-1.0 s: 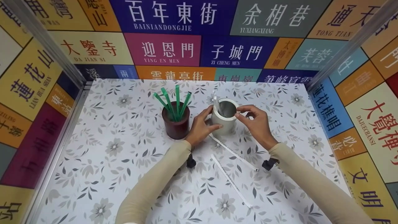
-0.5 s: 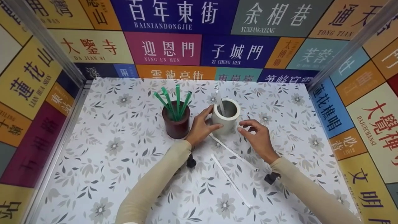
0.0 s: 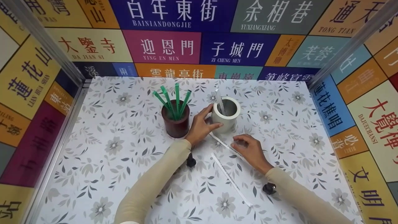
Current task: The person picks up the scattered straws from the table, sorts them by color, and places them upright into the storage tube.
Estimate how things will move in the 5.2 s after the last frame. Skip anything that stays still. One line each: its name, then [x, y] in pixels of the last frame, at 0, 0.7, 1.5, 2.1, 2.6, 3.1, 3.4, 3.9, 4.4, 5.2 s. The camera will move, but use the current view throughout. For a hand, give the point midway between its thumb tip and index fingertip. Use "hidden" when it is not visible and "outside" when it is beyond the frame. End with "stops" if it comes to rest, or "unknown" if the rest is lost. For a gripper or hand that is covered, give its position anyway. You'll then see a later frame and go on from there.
white paper-wrapped straw: [233, 150] [231, 149] [237, 148] [247, 130] [248, 88] [232, 106] [219, 103] stops
right hand: [235, 139] [232, 145] [241, 146] [248, 117] [250, 86] [240, 96] [243, 106] [242, 129] [234, 148] [228, 167]

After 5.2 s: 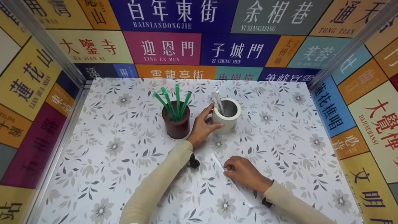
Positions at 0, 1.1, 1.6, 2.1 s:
white paper-wrapped straw: [231, 179] [237, 174] [244, 143] [248, 102]
right hand: [228, 167] [236, 169] [243, 140] [250, 98]

